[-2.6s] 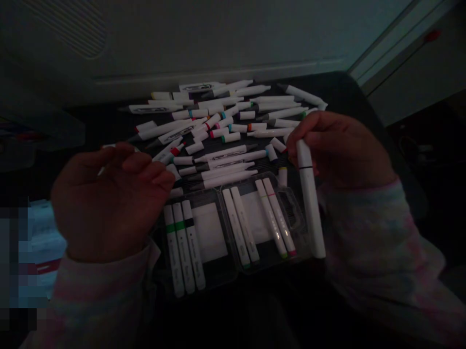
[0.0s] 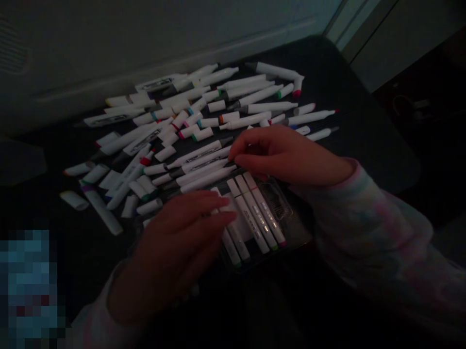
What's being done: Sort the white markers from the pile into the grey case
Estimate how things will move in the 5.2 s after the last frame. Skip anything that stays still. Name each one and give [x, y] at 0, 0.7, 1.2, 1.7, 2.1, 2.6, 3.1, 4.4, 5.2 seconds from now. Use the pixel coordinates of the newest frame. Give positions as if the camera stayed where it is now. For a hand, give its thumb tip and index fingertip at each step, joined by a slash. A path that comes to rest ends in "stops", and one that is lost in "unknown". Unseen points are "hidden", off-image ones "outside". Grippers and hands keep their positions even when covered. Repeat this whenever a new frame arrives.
left hand: [218, 235]/[236, 221] [242, 248]/[255, 236] [249, 249]/[271, 232] [242, 267]/[266, 247] outside outside outside outside unknown
right hand: [238, 160]/[232, 164] [236, 149]/[235, 154] [232, 155]/[232, 160] [233, 150]/[233, 156] [249, 118]/[248, 123] [248, 118]/[248, 122] [294, 71]/[291, 77] [316, 53]/[310, 69] [307, 64]/[308, 73]

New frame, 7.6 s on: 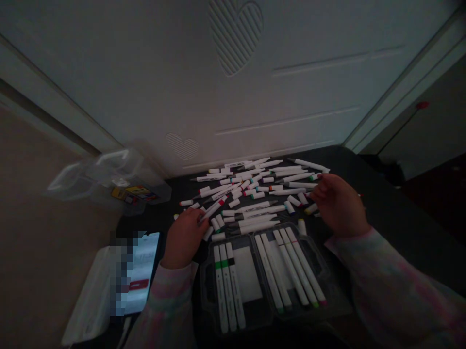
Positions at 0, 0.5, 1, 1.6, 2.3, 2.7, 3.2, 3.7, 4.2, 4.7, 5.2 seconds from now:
uncapped white marker with red band: [211, 211] [213, 205] [213, 202] [211, 202] [187, 199] [155, 195] [165, 207] [186, 209] [187, 213] [186, 209] [197, 189]
left hand: [205, 219]/[206, 220] [206, 211]/[206, 208] [206, 210]/[205, 207] [206, 209]/[205, 206] [190, 202]/[185, 201] [171, 204]/[167, 200] [179, 207]/[177, 208] [190, 200]/[199, 206] [185, 200]/[201, 213] [198, 203]/[203, 211] [205, 187]/[206, 190]

